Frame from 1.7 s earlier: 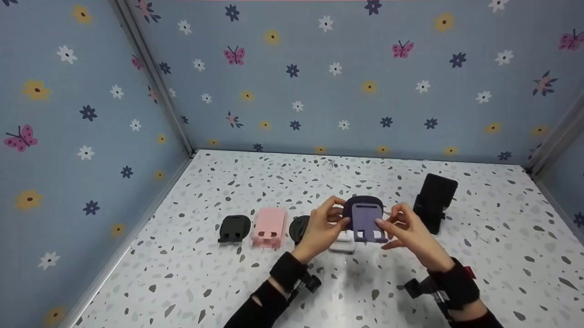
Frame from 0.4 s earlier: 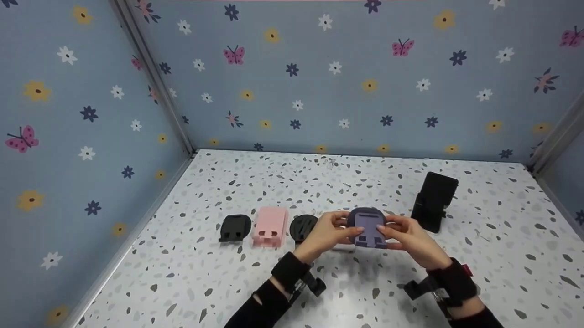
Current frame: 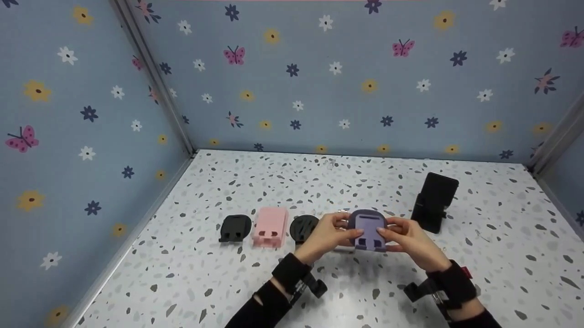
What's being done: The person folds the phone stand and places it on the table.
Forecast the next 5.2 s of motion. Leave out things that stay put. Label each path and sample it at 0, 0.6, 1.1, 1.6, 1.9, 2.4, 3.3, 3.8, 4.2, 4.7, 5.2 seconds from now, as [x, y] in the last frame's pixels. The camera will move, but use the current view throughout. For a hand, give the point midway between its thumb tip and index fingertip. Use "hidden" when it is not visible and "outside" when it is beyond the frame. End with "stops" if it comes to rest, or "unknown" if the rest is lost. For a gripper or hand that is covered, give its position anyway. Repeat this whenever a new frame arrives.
purple folding phone stand: [368, 230] [369, 233] [378, 229] [381, 231] [381, 232] [378, 233] [376, 236] stops
left hand: [355, 224] [356, 226] [348, 210] [336, 210] [330, 213] unknown
right hand: [371, 221] [371, 226] [381, 221] [384, 222] [382, 224] [382, 228] [383, 224] [403, 202] [442, 184] [441, 192] [434, 192]

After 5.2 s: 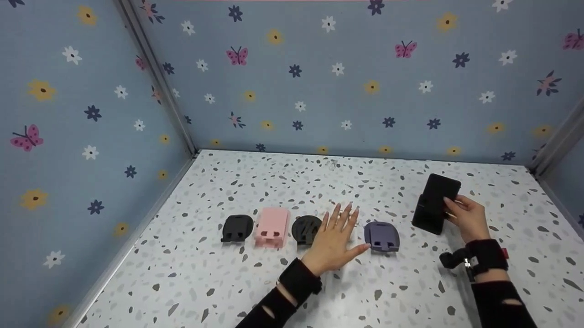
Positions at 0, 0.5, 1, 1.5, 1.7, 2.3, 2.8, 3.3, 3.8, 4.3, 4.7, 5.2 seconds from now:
black rectangular folding phone stand: [436, 203] [435, 200] [415, 196] [392, 204] [383, 209] [369, 215] [368, 214] [371, 217] [372, 220] [372, 223] [371, 224] [367, 228]
right hand: [436, 193] [438, 189] [419, 184] [394, 190] [385, 193] [371, 200] [369, 195] [366, 201] [366, 203] [366, 198] [367, 197] [364, 204]

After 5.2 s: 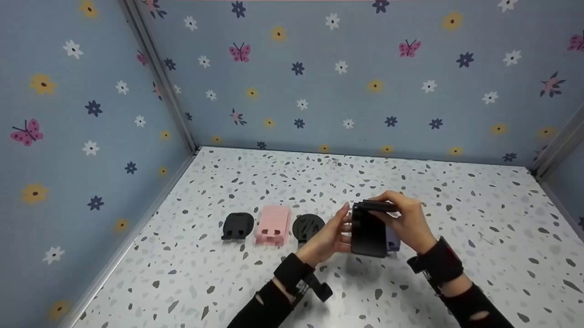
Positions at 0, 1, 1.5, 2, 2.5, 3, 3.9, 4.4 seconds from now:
black rectangular folding phone stand: [370, 228] [367, 219] [365, 214] [366, 215] [365, 215] [367, 215] [420, 223] [424, 237]
left hand: [351, 209] [355, 212] [353, 211] [352, 211] [352, 212] [352, 212] [305, 196] [268, 203]
right hand: [366, 203] [372, 204] [377, 210] [376, 214] [374, 217] [374, 218] [429, 226] [433, 238]

